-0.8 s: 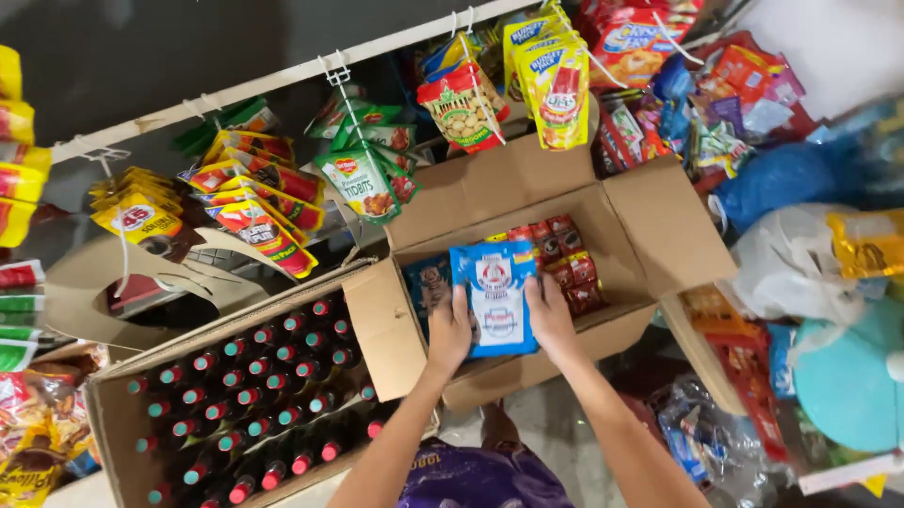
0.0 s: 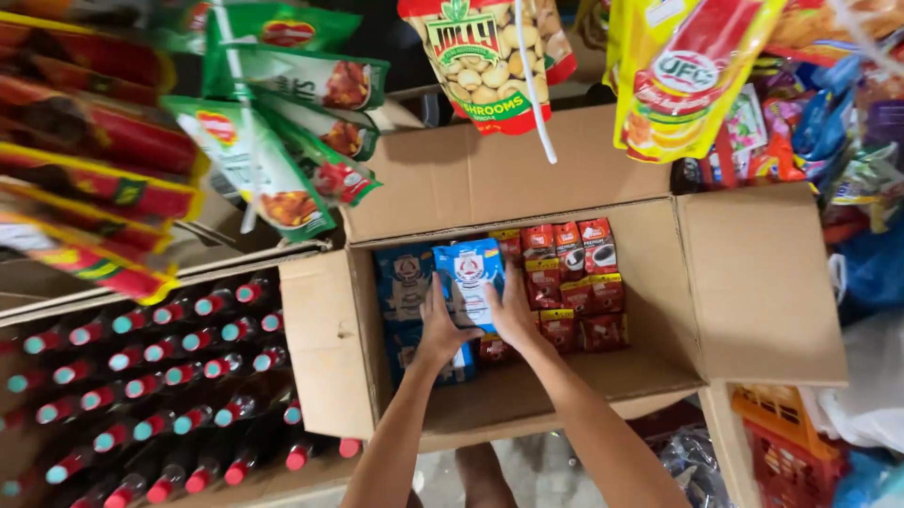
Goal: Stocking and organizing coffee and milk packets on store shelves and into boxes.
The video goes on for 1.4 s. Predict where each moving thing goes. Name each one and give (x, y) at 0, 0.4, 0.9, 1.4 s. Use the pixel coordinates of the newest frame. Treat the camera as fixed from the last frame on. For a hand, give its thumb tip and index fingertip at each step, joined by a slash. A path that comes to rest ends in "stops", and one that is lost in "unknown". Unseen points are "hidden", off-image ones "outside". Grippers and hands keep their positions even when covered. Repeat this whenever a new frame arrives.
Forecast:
left hand: (481, 334)/(430, 273) (476, 315)/(432, 262) stops
right hand: (487, 282)/(510, 260) (474, 277)/(507, 243) (464, 282)/(488, 242) (464, 281)/(486, 240)

